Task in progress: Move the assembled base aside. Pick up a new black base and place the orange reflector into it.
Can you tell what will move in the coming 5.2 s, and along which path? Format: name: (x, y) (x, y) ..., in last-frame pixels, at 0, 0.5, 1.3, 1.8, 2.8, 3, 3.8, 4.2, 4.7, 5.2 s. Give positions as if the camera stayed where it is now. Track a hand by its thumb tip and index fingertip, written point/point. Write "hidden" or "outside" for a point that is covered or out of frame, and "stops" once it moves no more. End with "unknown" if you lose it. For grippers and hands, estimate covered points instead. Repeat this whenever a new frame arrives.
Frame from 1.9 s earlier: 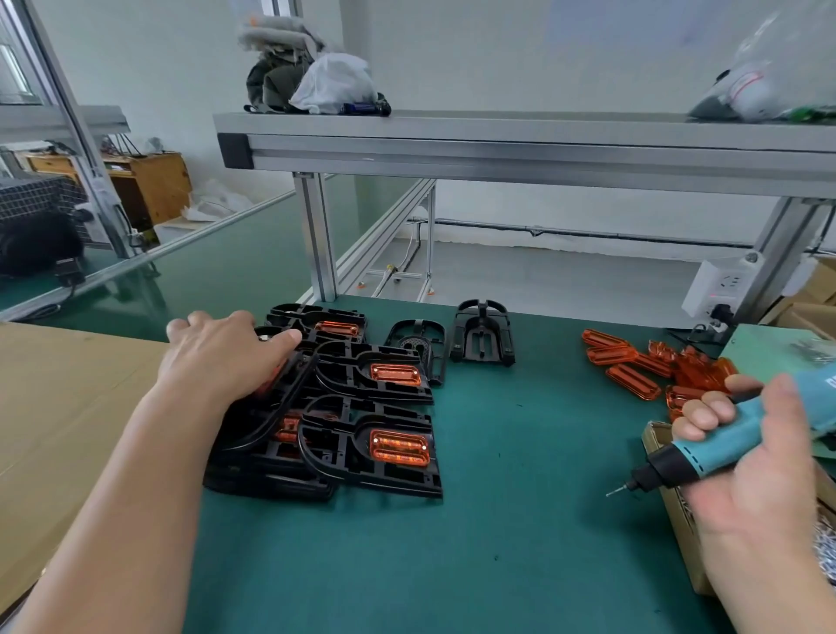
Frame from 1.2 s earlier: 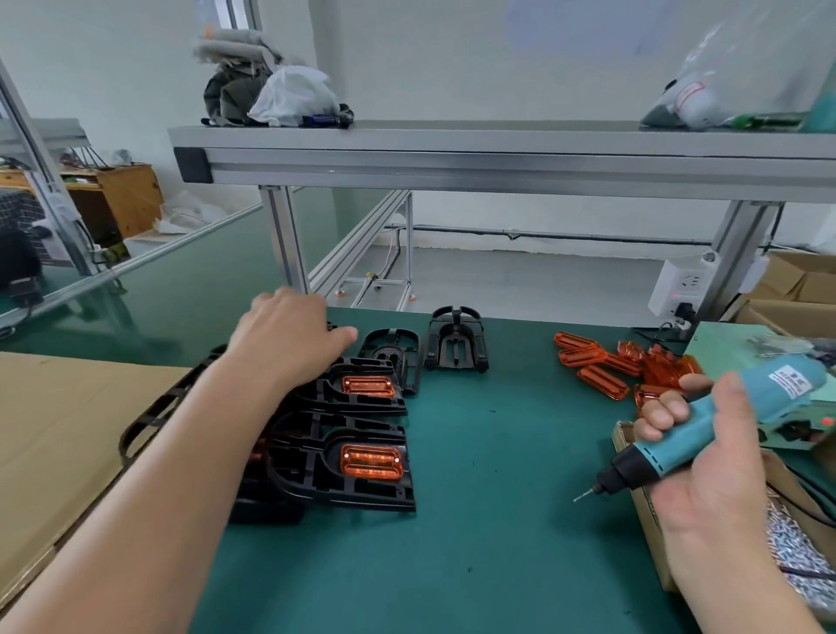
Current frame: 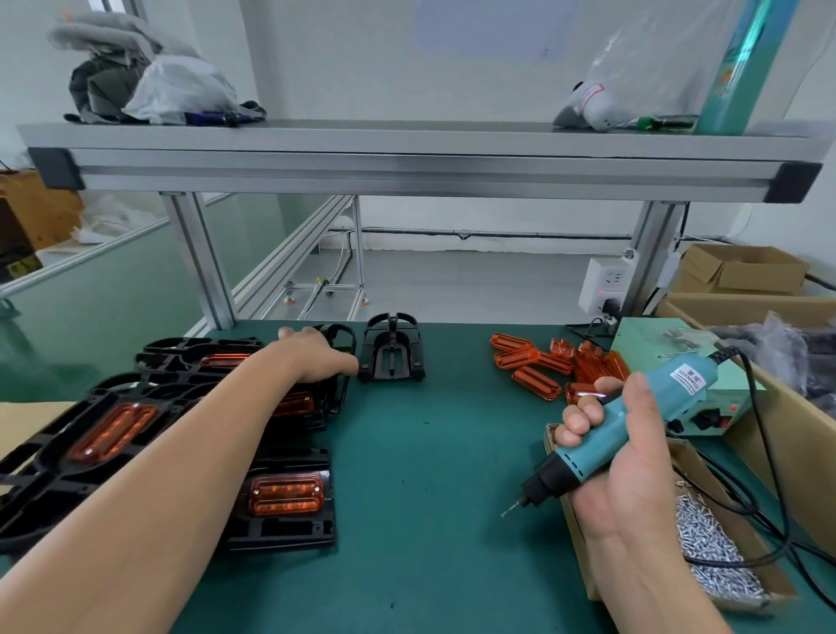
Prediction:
black plastic base: (334, 353) (335, 352) (355, 334) (413, 411) (450, 550) (450, 552) (463, 559) (458, 561) (457, 563) (444, 568)
left hand: (352, 369)/(312, 356) (357, 361)/(318, 326) (379, 345)/(345, 301) (461, 415)/(414, 379) (449, 482)/(450, 434) (459, 503)/(463, 466) (465, 519)/(463, 466) (465, 522)/(455, 474) (466, 521)/(458, 474) (462, 540)/(436, 499)
right hand: (626, 371)/(598, 388) (621, 374)/(598, 390) (619, 372)/(596, 389) (619, 373)/(597, 391) (607, 377)/(587, 392) stops

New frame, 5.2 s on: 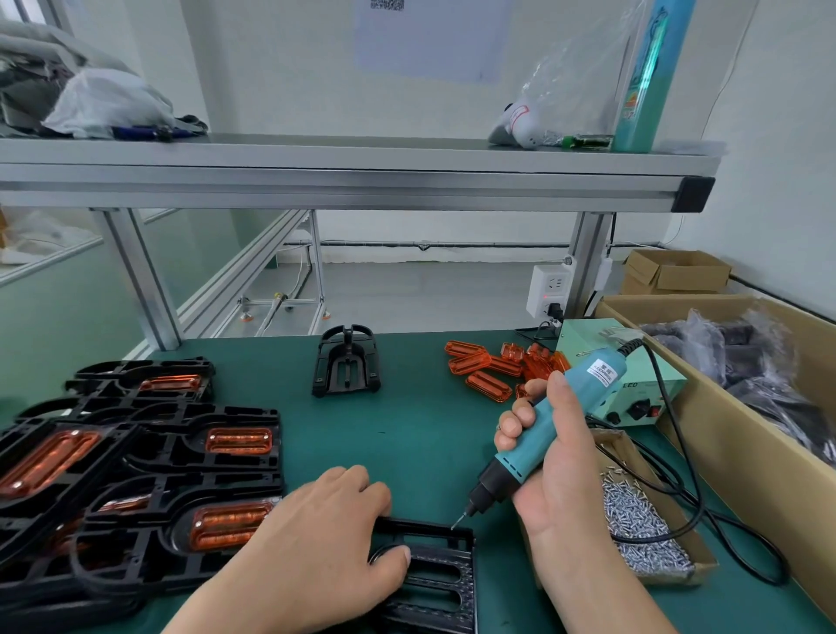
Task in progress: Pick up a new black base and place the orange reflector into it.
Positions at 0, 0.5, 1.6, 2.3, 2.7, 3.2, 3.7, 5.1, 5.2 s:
teal electric screwdriver: (547, 427) (552, 426) (558, 424) (585, 417) (586, 417) (584, 418) (583, 420) (559, 417) (557, 418)
black plastic base: (398, 575) (391, 592) (391, 592) (391, 592) (391, 592) (389, 614) stops
black plastic base: (346, 361) (346, 361) (374, 404) (387, 438) (385, 430) (366, 434) stops
orange reflector: (489, 386) (489, 386) (489, 386) (489, 386) (489, 386) (489, 386) (498, 390) (401, 508) (402, 515)
left hand: (413, 544)/(390, 507) (383, 436)/(371, 414) (352, 463)/(375, 466) (372, 475)/(395, 408) (410, 463)/(409, 413) (436, 546)/(425, 504) (480, 382)/(511, 377) (369, 506)/(410, 455) (371, 509)/(408, 451)
right hand: (547, 374)/(528, 392) (551, 373)/(531, 391) (561, 370)/(541, 388) (591, 367)/(570, 384) (589, 366)/(569, 383) (587, 368)/(566, 384) (588, 368)/(568, 385) (559, 370)/(538, 388) (557, 369)/(536, 388)

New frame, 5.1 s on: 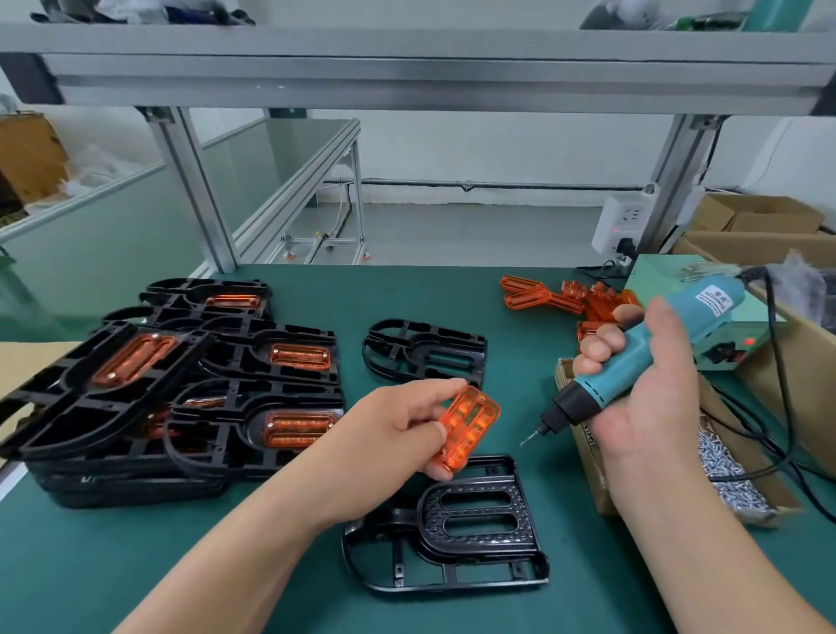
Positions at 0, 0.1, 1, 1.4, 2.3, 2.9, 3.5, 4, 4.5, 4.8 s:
black plastic base: (448, 526) (448, 526) (448, 526) (448, 526) (418, 542) (409, 543) (455, 520) (457, 551) stops
orange reflector: (464, 427) (465, 435) (468, 455) (458, 442) (416, 468) (423, 450) (428, 496) (434, 545) (477, 461) (493, 489)
left hand: (432, 423)/(475, 378) (435, 426)/(473, 373) (449, 447)/(485, 398) (434, 452)/(480, 386) (457, 512)/(441, 421) (447, 458)/(442, 458) (515, 591)/(520, 550) (485, 474)/(481, 490) (466, 477)/(489, 449) (484, 515)/(499, 462)

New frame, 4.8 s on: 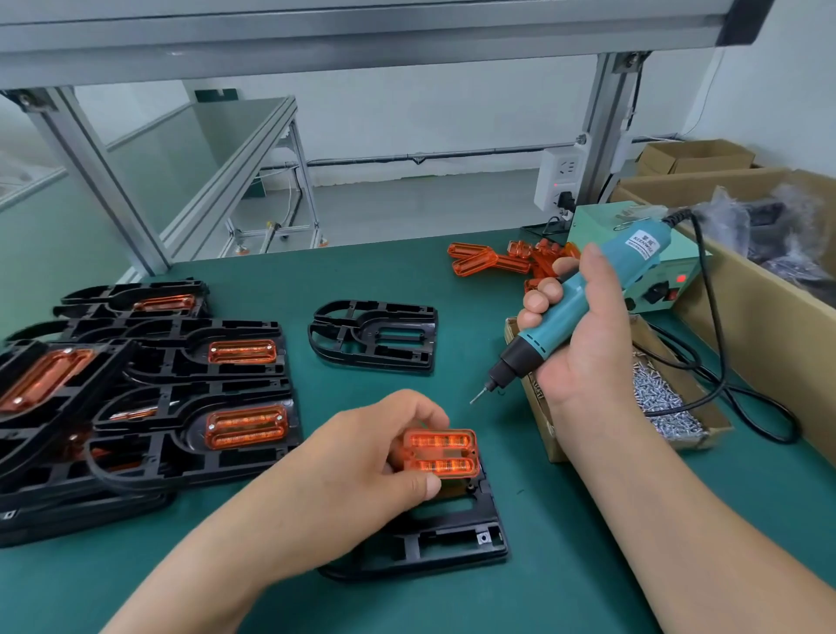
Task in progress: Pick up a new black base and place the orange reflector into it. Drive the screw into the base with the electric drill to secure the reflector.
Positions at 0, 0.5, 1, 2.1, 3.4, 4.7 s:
teal electric screwdriver: (579, 301) (578, 300) (578, 301) (738, 285) (712, 282) (605, 292)
orange reflector: (439, 454) (452, 478) (440, 501) stops
left hand: (436, 480)/(447, 426) (462, 502)/(462, 435) (437, 509)/(456, 442) (556, 382)/(553, 384) (600, 414)/(600, 409) (435, 425)/(450, 409)
right hand: (578, 250)/(557, 272) (576, 251)/(555, 273) (577, 251)/(557, 273) (754, 237)/(725, 257) (718, 234)/(689, 252) (621, 235)/(579, 256)

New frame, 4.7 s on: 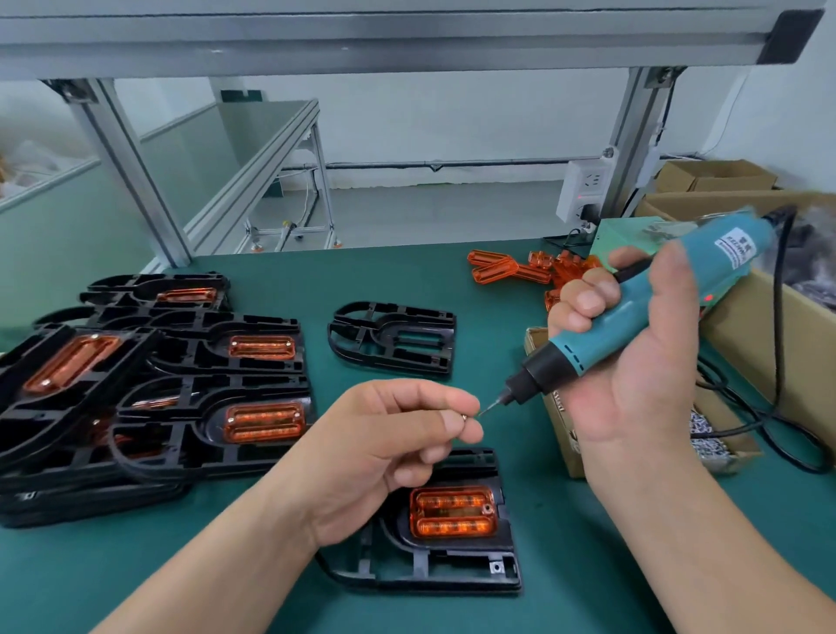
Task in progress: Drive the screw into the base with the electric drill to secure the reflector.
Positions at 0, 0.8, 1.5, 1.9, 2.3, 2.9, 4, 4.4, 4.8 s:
teal electric screwdriver: (637, 305) (632, 306) (599, 319) (594, 316) (563, 322) (560, 327) (564, 326) (605, 313) (602, 316)
small silver screw: (470, 420) (475, 424) (479, 441) (491, 468) (489, 501) hidden (488, 514) stops
left hand: (457, 431)/(472, 415) (467, 437)/(475, 419) (485, 447)/(482, 424) (457, 434)/(453, 412) (472, 475)/(450, 417) (466, 473)/(439, 425) (465, 476)/(432, 440) (421, 394)/(432, 374) (433, 417)/(447, 380)
right hand: (657, 248)/(613, 267) (650, 251)/(607, 271) (594, 267)/(568, 287) (570, 270)/(558, 291) (524, 297)/(515, 316) (492, 354)/(492, 369) (515, 338)/(479, 338) (600, 264)/(574, 283) (596, 268)/(574, 285)

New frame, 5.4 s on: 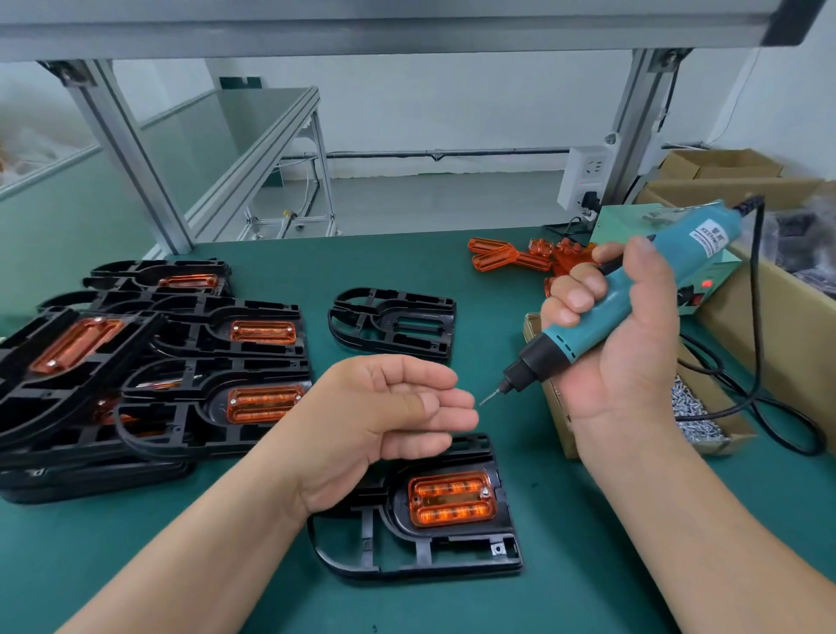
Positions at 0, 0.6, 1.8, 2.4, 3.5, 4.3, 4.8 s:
teal electric screwdriver: (619, 294) (620, 293) (626, 291) (613, 292) (513, 324) (404, 335) hidden
small silver screw: hidden (467, 406) (468, 401) (465, 404) (409, 498) hidden hidden
left hand: (435, 406)/(451, 387) (456, 402)/(472, 400) (468, 408)/(476, 391) (456, 412)/(463, 394) (424, 450)/(430, 444) (382, 435)/(385, 459) (401, 445)/(404, 432)
right hand: (620, 243)/(599, 263) (633, 237)/(598, 258) (633, 238)/(603, 260) (623, 237)/(584, 259) (460, 318)/(451, 335) (329, 389)/(372, 416) unknown

